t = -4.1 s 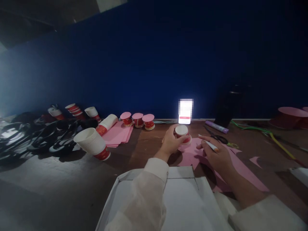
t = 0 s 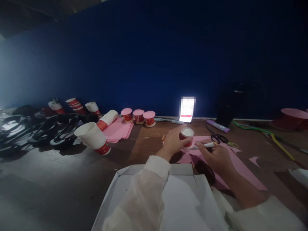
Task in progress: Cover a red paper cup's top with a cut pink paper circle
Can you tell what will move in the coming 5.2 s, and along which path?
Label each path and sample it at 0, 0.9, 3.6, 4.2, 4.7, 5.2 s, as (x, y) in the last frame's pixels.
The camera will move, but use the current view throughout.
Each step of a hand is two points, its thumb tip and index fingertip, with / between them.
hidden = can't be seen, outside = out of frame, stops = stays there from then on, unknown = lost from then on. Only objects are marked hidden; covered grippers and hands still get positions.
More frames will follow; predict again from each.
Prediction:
white marker pen: (204, 146) (196, 150) (206, 133) (200, 129) (196, 126) (196, 123)
right hand: (198, 142)/(195, 146) (189, 149)/(186, 149) (198, 131)/(201, 139) unknown

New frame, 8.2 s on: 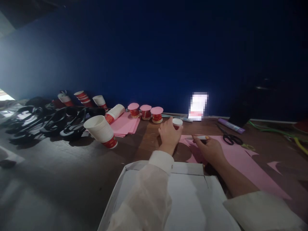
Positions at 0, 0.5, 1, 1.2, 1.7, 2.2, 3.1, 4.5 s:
red paper cup with white end: (177, 125) (177, 125) (177, 125) (177, 125) (177, 125) (170, 122) stops
white marker pen: (198, 138) (198, 139) (200, 140) (200, 140) (202, 141) (218, 133) (218, 133) (210, 134)
left hand: (180, 126)/(172, 117) (180, 126)/(172, 118) (181, 126)/(173, 118) (180, 126)/(173, 117) (181, 126)/(173, 118) (174, 122)/(165, 114) (173, 134)/(168, 132) (196, 137)/(196, 135)
right hand: (193, 136)/(192, 141) (194, 137)/(194, 145) (195, 138)/(195, 145) (196, 138)/(196, 146) (198, 139)/(199, 147) (213, 129)/(210, 133) (212, 130)/(210, 131) (205, 130)/(203, 132)

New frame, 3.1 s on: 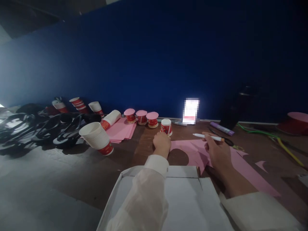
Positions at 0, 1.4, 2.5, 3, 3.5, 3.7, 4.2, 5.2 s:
white marker pen: (208, 137) (201, 138) (152, 123) (152, 134) stops
pink paper sheet with cutouts: (206, 156) (206, 156) (206, 156) (206, 156) (212, 148) (202, 144) (199, 143) (161, 121)
black-handled scissors: (228, 141) (228, 141) hidden hidden hidden (229, 126) (225, 129) (225, 129)
orange marker cap: hidden (187, 140) (160, 140) (149, 139) stops
left hand: (168, 138)/(164, 136) (189, 141)/(190, 139) (151, 131)/(150, 130) (166, 132)/(166, 132) (186, 148)/(180, 141) (184, 149)/(181, 145) (181, 151)/(180, 145) (183, 128)/(179, 128)
right hand: (204, 133)/(202, 134) (197, 134)/(196, 136) unknown

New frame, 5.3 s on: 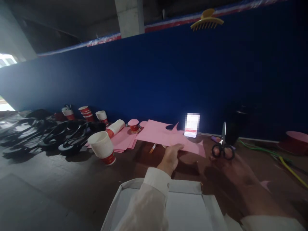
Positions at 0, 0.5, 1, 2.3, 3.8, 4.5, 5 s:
pink paper sheet with cutouts: (165, 135) (162, 130) (159, 129) (167, 140) (170, 141) stops
black-handled scissors: (223, 144) (193, 156) (185, 159) (190, 152) (194, 151) stops
left hand: (185, 143)/(182, 143) (175, 134)/(177, 141) (173, 132)/(172, 138) (183, 139)/(187, 147) (178, 139)/(191, 150) unknown
right hand: (224, 148)/(217, 141) (188, 160)/(187, 152) (181, 167)/(180, 161) (185, 160)/(184, 152) (190, 155)/(188, 150) stops

